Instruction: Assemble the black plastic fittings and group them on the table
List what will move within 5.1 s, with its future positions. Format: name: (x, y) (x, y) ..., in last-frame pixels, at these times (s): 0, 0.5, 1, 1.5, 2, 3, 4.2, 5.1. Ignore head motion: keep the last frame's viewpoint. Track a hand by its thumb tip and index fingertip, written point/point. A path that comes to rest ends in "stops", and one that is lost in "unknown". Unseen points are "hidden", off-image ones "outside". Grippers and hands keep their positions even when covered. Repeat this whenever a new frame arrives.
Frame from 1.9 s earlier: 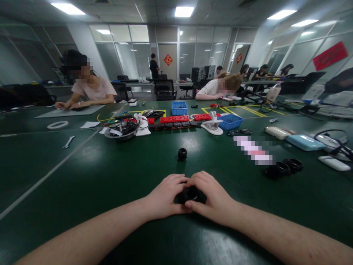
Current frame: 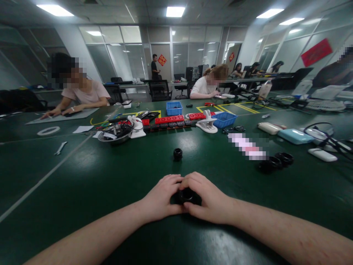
right hand: (189, 205)/(181, 194) (191, 208)/(179, 199) (183, 205)/(180, 190) (193, 205)/(181, 206) (188, 199)/(182, 180) (194, 207)/(175, 202) (191, 204)/(178, 196) (182, 207)/(181, 185)

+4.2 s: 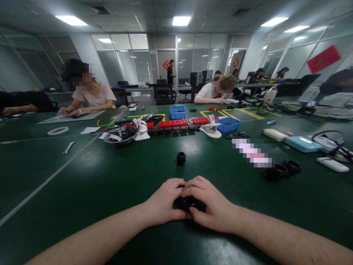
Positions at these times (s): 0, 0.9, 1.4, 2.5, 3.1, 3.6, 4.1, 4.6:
right hand: (194, 209)/(182, 201) (185, 212)/(184, 189) (194, 212)/(182, 201) (189, 208)/(183, 196) (197, 211)/(181, 203) (186, 209)/(185, 194) (195, 210)/(181, 202) (195, 211)/(179, 194)

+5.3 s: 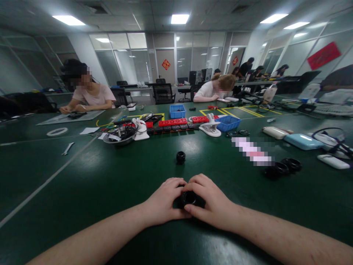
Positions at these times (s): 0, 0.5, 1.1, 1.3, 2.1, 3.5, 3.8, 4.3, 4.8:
left hand: (190, 217)/(193, 192) (189, 219)/(193, 191) (189, 216)/(193, 193) (190, 217)/(194, 192) (190, 216)/(194, 191) (185, 197)/(184, 173) (186, 211)/(203, 195) (191, 219)/(193, 199) (207, 225)/(193, 189)
right hand: (187, 207)/(183, 194) (197, 209)/(179, 204) (189, 207)/(184, 189) (190, 207)/(184, 196) (192, 204)/(183, 193) (201, 194)/(189, 183) (198, 220)/(185, 196) (190, 222)/(190, 201) (187, 224)/(183, 201)

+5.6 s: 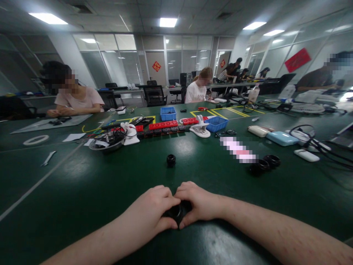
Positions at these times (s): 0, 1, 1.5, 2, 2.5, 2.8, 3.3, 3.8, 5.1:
left hand: (174, 224)/(181, 212) (173, 218)/(188, 210) (173, 220)/(181, 208) (189, 225)/(170, 203) (175, 217)/(185, 214) (168, 218)/(185, 217) (181, 217)/(173, 208) (186, 233)/(187, 201) (184, 219)/(174, 207)

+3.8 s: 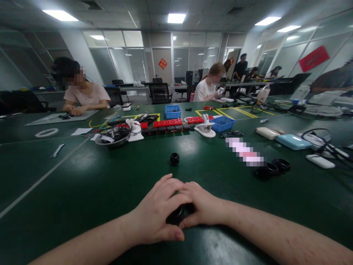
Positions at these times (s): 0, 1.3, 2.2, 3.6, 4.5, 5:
left hand: (189, 235)/(191, 202) (186, 220)/(176, 206) (173, 223)/(187, 208) (176, 220)/(182, 208) (177, 224)/(193, 212) (178, 225)/(186, 210)

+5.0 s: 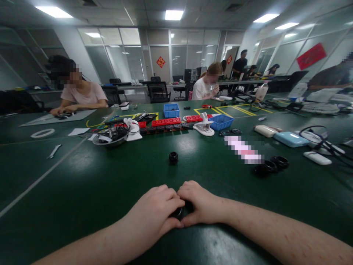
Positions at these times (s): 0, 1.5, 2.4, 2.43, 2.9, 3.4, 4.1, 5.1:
left hand: (177, 224)/(186, 209) (171, 219)/(188, 211) (184, 228)/(185, 197) (182, 226)/(186, 198) (171, 228)/(195, 210) (177, 227)/(186, 208) (191, 222)/(176, 205) (178, 231)/(186, 192)
right hand: (179, 228)/(181, 208) (179, 229)/(180, 207) (178, 231)/(172, 204) (178, 232)/(171, 204) (180, 228)/(172, 205) (180, 229)/(180, 207) (180, 230)/(180, 207) (173, 232)/(166, 196)

